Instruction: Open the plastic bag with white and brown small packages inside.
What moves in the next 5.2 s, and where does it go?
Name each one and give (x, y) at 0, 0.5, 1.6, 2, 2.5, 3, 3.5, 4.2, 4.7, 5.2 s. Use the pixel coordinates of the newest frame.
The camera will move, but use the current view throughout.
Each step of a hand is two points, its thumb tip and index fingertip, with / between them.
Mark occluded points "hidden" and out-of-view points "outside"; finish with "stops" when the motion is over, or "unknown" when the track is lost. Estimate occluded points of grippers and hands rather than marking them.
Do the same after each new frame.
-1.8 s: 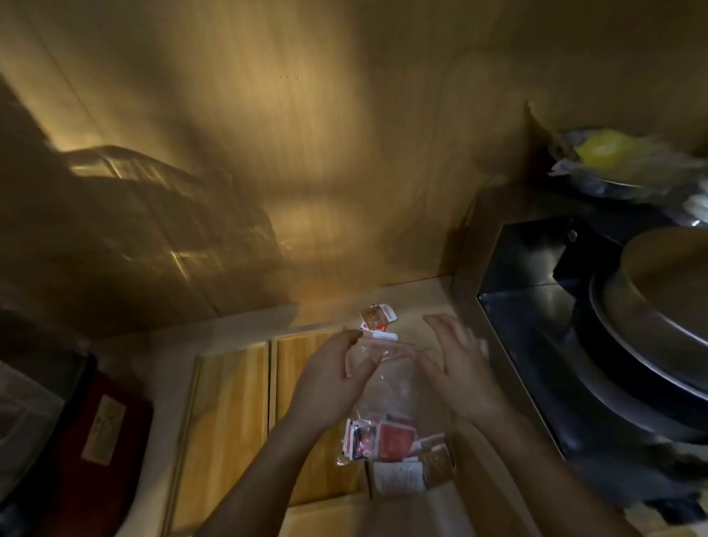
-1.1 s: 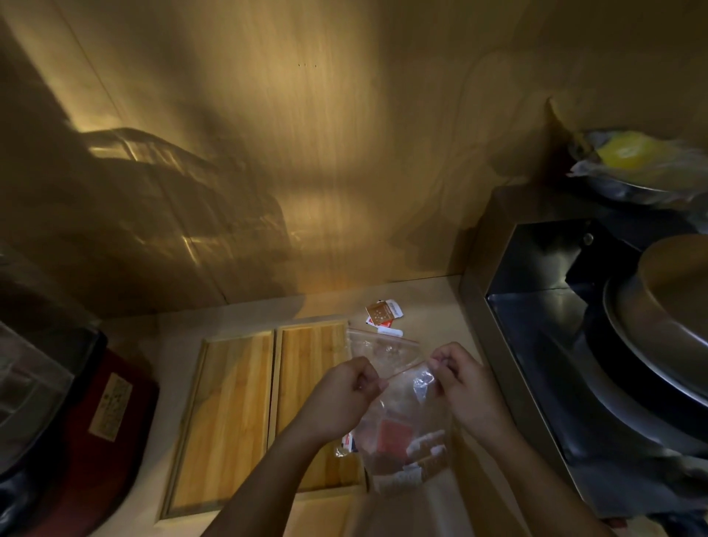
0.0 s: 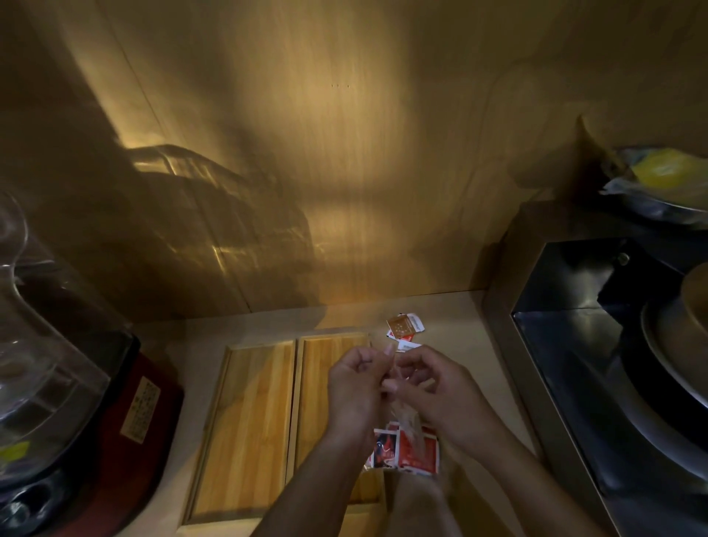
clear zip bag for white and brown packets: (403, 410) (389, 387) (415, 417) (420, 426) (415, 412) (409, 407) (408, 416) (407, 419) (419, 404) (397, 424)
bunch of white and brown packets: (412, 434) hidden hidden hidden hidden hidden (413, 423) (413, 418) (401, 431) (385, 448)
left hand: (393, 346)/(393, 365) (402, 359)/(401, 378) (413, 390)/(408, 414) (422, 392)/(415, 419) (413, 422)/(416, 441) (409, 428)/(414, 410) (386, 412)/(390, 384) (372, 378)/(364, 380) (433, 437)/(412, 434) (386, 393)/(386, 388)
right hand: (384, 381)/(387, 369) (391, 386)/(402, 406) (418, 411)/(424, 441) (415, 416)/(422, 438) (431, 434)/(429, 440) (412, 417)/(411, 414) (436, 405)/(433, 390) (447, 380)/(473, 417) (441, 379)/(456, 410) (429, 421)/(426, 392)

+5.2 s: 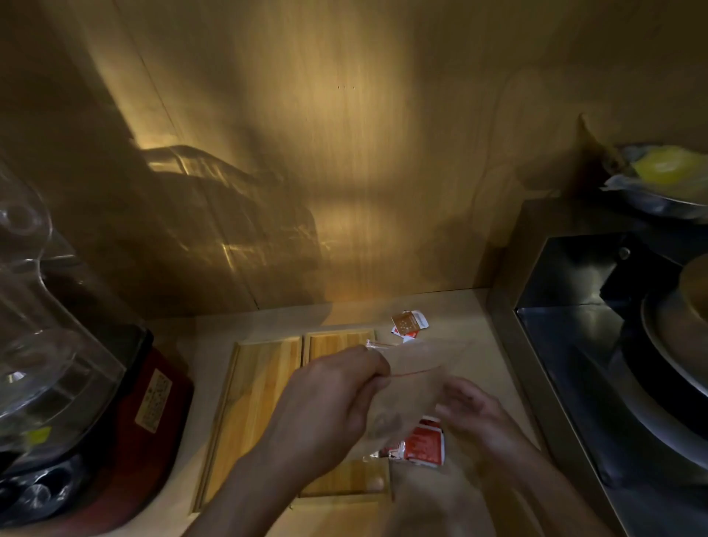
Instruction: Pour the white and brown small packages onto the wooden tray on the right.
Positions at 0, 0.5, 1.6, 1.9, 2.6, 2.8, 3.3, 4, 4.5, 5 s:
clear zip bag for white and brown packets: hidden (337, 368) (294, 392) (296, 397) (304, 397) (305, 398) (275, 380) (282, 391) (232, 335) (340, 332)
bunch of white and brown packets: (389, 430) (361, 445) (338, 466) (336, 467) (338, 448) (336, 441) (334, 396) (340, 376) (327, 353) (335, 353)
left hand: (390, 378)/(390, 374) (301, 335)/(312, 336) (298, 409)/(298, 415) (307, 469)/(301, 496) (313, 465)/(327, 470) (313, 464)/(318, 463) (298, 425)/(304, 416) (314, 418)/(324, 430) (293, 343)/(300, 348) (381, 376)/(376, 380)
right hand: (433, 412)/(430, 384) (402, 448)/(405, 437) (386, 471)/(391, 457) (380, 473)/(384, 463) (368, 462)/(370, 453) (363, 465)/(366, 456) (372, 417)/(371, 416) (359, 404)/(359, 418) (349, 347)/(342, 350) (445, 376)/(449, 375)

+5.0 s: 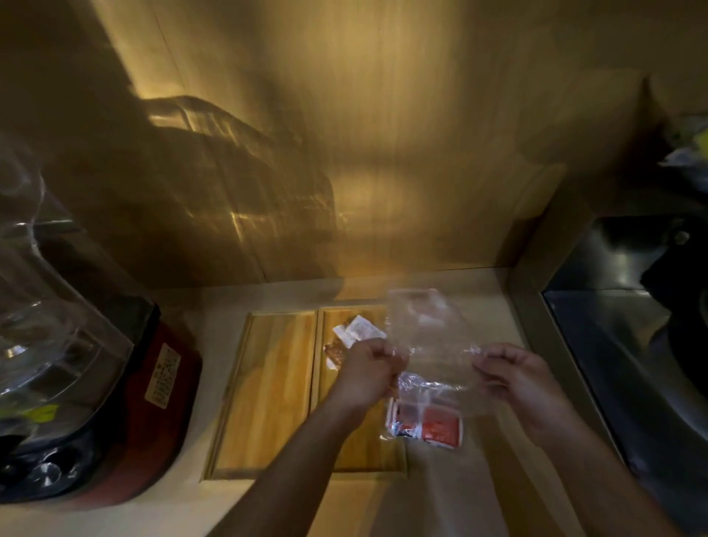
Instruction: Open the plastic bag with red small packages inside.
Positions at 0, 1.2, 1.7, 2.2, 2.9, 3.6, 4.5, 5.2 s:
clear zip bag for white and brown packets: (431, 341) (530, 436) (525, 416) stops
clear zip bag for red packets: (426, 399) (433, 378) (430, 374) (455, 332) (384, 368) (378, 364) (384, 367) (384, 376)
bunch of red packets: (425, 422) (437, 417) (429, 415) (459, 348) (396, 419) (389, 399) (392, 413) (389, 413)
left hand: (405, 359)/(402, 365) (406, 370)/(387, 358) (404, 383)/(399, 378) (419, 341)/(414, 340) (363, 366)/(373, 371) (375, 324)/(374, 347) (374, 371)/(372, 374) (365, 357)/(377, 372)
right hand: (471, 362)/(478, 361) (467, 350)/(465, 344) (443, 357)/(445, 359) (451, 313)/(449, 316) (363, 323)/(368, 317) (360, 356)/(363, 352) (364, 391)/(375, 392) (380, 367)/(385, 384)

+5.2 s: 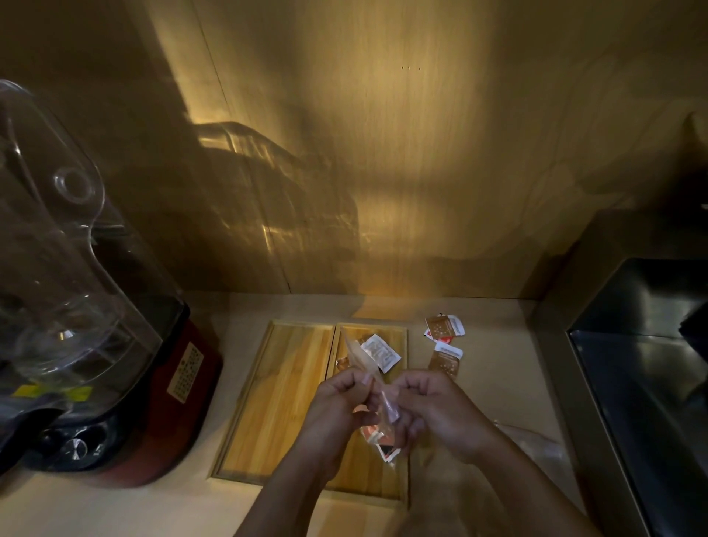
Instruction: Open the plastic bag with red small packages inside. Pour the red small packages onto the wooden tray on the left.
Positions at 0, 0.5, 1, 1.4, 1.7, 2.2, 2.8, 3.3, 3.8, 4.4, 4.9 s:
clear zip bag for red packets: (378, 399) (375, 398) (374, 400) (372, 400) (370, 390) (370, 395) (378, 393) (379, 400) (380, 417) (367, 411) (358, 403)
bunch of red packets: (382, 437) (378, 429) (383, 433) (380, 438) (380, 442) (384, 440) (397, 445) (384, 438) (382, 438) (369, 426) (366, 429)
left hand: (371, 377)/(381, 394) (370, 375)/(377, 392) (377, 394)/(378, 403) (378, 401)/(371, 385) (382, 412)/(379, 407) (370, 413)/(378, 422) (387, 403)/(388, 418) (362, 394)/(365, 402) (371, 393)/(368, 391) (322, 375)/(318, 383) (367, 420)/(356, 427)
right hand: (384, 389)/(387, 407) (387, 380)/(391, 399) (383, 396)/(382, 405) (379, 394)/(389, 409) (381, 394)/(384, 400) (379, 416)/(386, 434) (393, 402)/(394, 400) (395, 385)/(401, 404) (375, 389)/(377, 389) (409, 363)/(427, 395) (382, 367)/(399, 399)

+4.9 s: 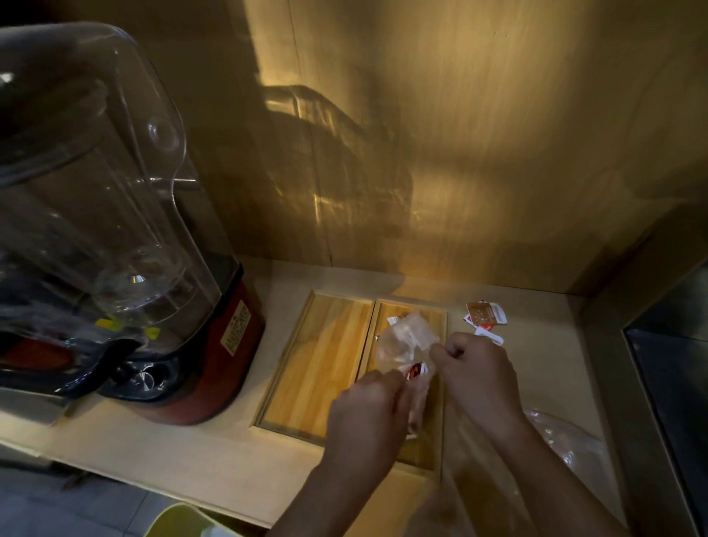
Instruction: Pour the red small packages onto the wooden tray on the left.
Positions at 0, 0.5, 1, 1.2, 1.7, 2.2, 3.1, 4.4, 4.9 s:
clear zip bag for red packets: (409, 371) (372, 366) (343, 345) (333, 361) (340, 375) (348, 380) (341, 381) (333, 402) (319, 413)
bunch of red packets: (416, 396) (354, 393) (336, 400) (331, 413) (340, 417) (343, 416) (333, 384) (328, 362) (324, 349)
left hand: (420, 386)/(405, 394) (362, 327)/(367, 332) (282, 284)/(298, 293) (271, 302)/(282, 302) (288, 335)/(290, 332) (326, 437)/(301, 410) (287, 407)/(298, 413) (274, 416)/(275, 418) (253, 398)/(258, 393)
right hand: (434, 340)/(452, 371) (410, 412)/(403, 367) (364, 439)/(369, 423) (371, 441)/(372, 429) (365, 448)/(366, 436) (365, 442)/(363, 432) (338, 399)/(339, 428) (323, 414)/(322, 411) (322, 399)/(322, 406)

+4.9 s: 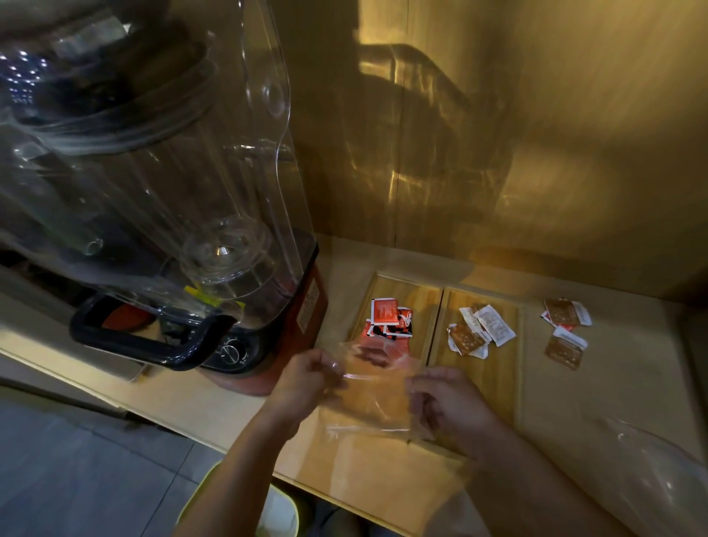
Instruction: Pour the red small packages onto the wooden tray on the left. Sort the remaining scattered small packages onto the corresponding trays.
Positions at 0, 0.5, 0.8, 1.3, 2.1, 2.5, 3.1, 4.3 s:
clear zip bag for red packets: (371, 393) (363, 405) (395, 379) (564, 422) (569, 461) (559, 451) stops
brown packet with white edge: (564, 312) (564, 312) (564, 312) (564, 312) (564, 312) (564, 312) (571, 310) (631, 327)
left hand: (329, 380)/(337, 377) (342, 388)/(338, 395) (380, 365)/(374, 375) (573, 419)/(569, 418) (591, 415)/(584, 424) (579, 316)/(575, 324) (574, 306)/(549, 293) (564, 315)/(537, 306)
right hand: (404, 390)/(408, 399) (415, 410)/(436, 430) (456, 387)/(475, 404) (675, 472)/(675, 486) outside (668, 351)/(658, 356) (573, 297)/(582, 309) (621, 329)/(625, 325)

